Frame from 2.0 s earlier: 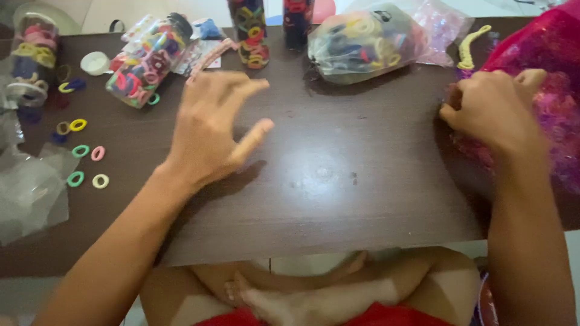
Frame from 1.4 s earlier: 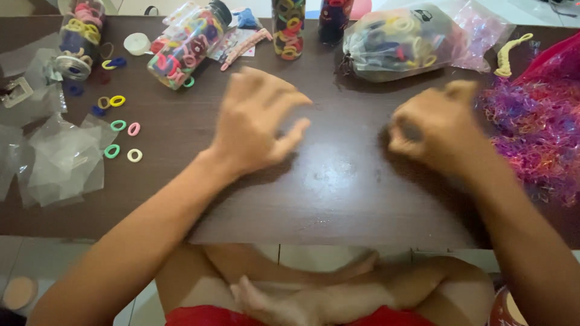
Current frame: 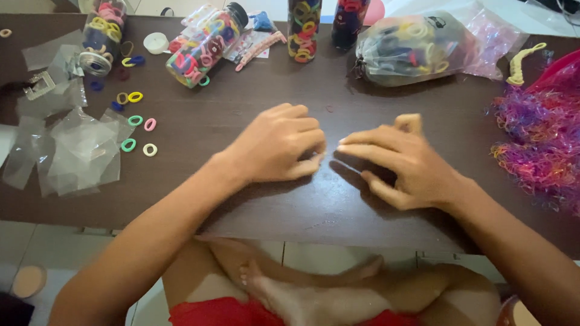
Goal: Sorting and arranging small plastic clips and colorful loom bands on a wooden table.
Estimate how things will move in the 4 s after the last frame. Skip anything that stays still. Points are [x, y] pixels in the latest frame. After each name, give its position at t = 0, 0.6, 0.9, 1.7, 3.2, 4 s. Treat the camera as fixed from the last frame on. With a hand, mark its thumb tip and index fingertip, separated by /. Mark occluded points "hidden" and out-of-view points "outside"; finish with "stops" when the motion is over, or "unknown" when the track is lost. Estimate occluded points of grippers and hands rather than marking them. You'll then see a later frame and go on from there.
yellow loom band: [321, 158] [237, 166] [241, 159] [255, 172] [246, 175] [246, 175]
teal loom band: hidden hidden hidden hidden [480, 143] [391, 166]
left hand: [316, 154]/[311, 150] [222, 172]/[227, 168] [227, 166]/[229, 157] [237, 182]/[231, 179] [229, 85]/[210, 83] [241, 97]/[227, 94]
right hand: [371, 175]/[342, 151] [422, 114]/[414, 101] [476, 87]/[470, 74] [520, 136]/[494, 135] [495, 142]/[495, 146] [404, 165]/[400, 162]

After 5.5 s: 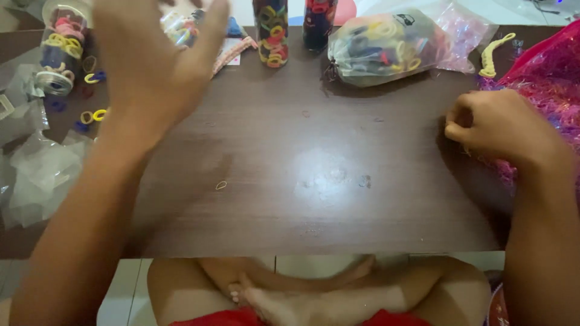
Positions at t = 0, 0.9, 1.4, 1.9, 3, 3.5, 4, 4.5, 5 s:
blue loom band: hidden hidden hidden hidden hidden [355, 140] [305, 136] [256, 131] [207, 127]
left hand: outside/[197, 5] [247, 53]/[243, 42] [243, 39]/[234, 25] [210, 18]/[191, 9] [240, 35]/[226, 25] [340, 161]/[345, 133] [207, 113]/[203, 107] [200, 116]/[178, 105] [202, 109]/[180, 105]
right hand: [458, 132]/[462, 124] [455, 119]/[461, 109] [448, 136]/[448, 118] [483, 95]/[478, 88] [469, 106]/[481, 102] [362, 146]/[359, 141] [373, 124]/[372, 116] [454, 66]/[447, 68] [475, 139]/[473, 134]

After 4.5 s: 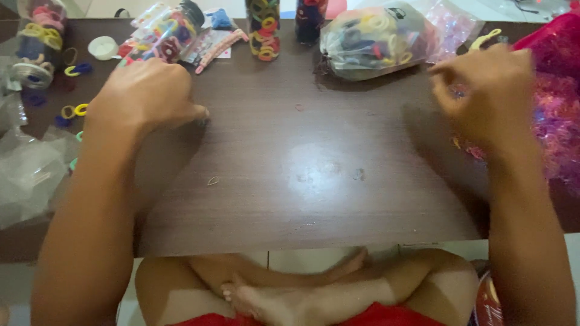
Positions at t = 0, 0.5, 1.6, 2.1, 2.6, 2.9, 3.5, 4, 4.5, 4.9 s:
blue loom band: [250, 128] [199, 123] stops
pinkish-red loom band: hidden hidden [433, 118] [433, 116] [432, 117] [425, 118] [409, 99] [351, 131] hidden hidden
left hand: [194, 113]/[170, 101] [196, 106]/[173, 102] [209, 110]/[182, 104] [209, 112]/[186, 110] [212, 114]/[187, 112] [212, 114]/[186, 111] [252, 88]/[243, 80] [327, 161]/[344, 143] [325, 140]/[335, 124] [294, 122]/[295, 107]
right hand: [444, 66]/[437, 67] [463, 137]/[461, 131] [445, 122]/[439, 119] [440, 121]/[447, 117] [444, 116]/[447, 115] [432, 123]/[435, 119] [412, 100]/[411, 99] [354, 131]/[359, 130] [359, 123]/[362, 120] [434, 84]/[431, 80]

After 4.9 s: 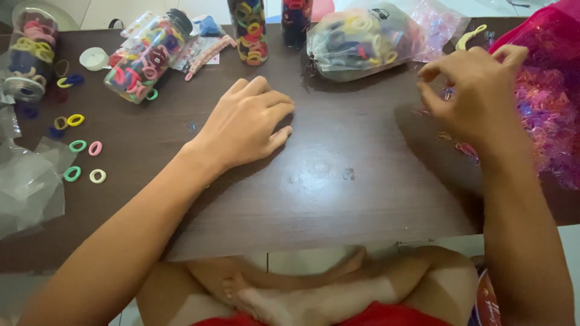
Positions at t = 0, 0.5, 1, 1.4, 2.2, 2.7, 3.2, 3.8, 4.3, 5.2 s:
purple loom band: hidden hidden hidden hidden hidden [450, 119] [401, 101] [370, 109] [362, 113] [359, 114]
left hand: [287, 124]/[288, 109] [287, 125]/[287, 116] [292, 128]/[291, 107] [292, 127]/[290, 109] [294, 127]/[293, 108] [294, 129]/[292, 110] [295, 131]/[296, 110] stops
right hand: [425, 81]/[421, 78] [427, 111]/[429, 110] [423, 114]/[429, 113] [477, 83]/[467, 82] [454, 102]/[455, 99] [457, 121]/[461, 117] [404, 103]/[410, 104] [375, 111]/[379, 112] [390, 106]/[393, 103] [373, 119]/[370, 110]

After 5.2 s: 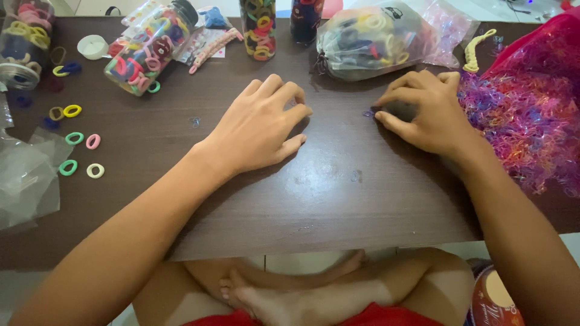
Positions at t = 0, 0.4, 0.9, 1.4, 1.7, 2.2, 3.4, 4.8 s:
yellow loom band: [450, 139] [450, 139] [450, 139] [450, 139] [449, 140] [452, 128] [326, 150] [215, 183]
left hand: [303, 132]/[303, 113] [287, 108]/[287, 84] [263, 81]/[262, 56] [267, 88]/[266, 63] [268, 91]/[268, 65] [274, 96]/[272, 72] [326, 151]/[322, 141] [222, 167]/[224, 155]
right hand: [380, 118]/[378, 109] [384, 106]/[387, 103] [468, 84]/[472, 83] [463, 140]/[459, 134] [459, 144]/[459, 140] [461, 129]/[462, 130] [331, 145]/[332, 148] [404, 85]/[399, 86]

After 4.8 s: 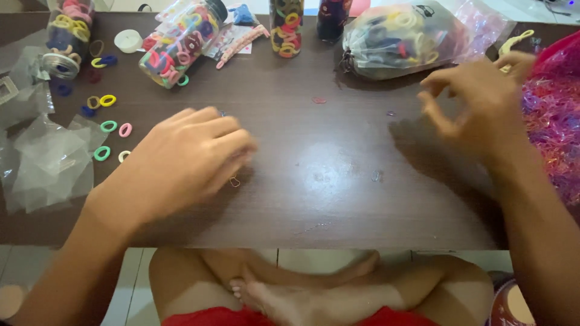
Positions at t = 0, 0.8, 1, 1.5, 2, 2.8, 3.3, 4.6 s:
teal loom band: hidden hidden hidden hidden hidden hidden [473, 104] [391, 188]
left hand: [244, 160]/[246, 148] [274, 53]/[274, 45] [284, 58]/[286, 48] [285, 66]/[285, 53] [283, 66]/[285, 52] [283, 66]/[284, 54] [283, 67]/[284, 52] [247, 22]/[241, 11]
right hand: [429, 84]/[424, 84] [517, 94]/[511, 91] [483, 99]/[492, 86] [478, 96]/[491, 98] [474, 96]/[485, 94] [466, 111]/[473, 101] [475, 105]/[485, 98] [408, 196]/[395, 192]

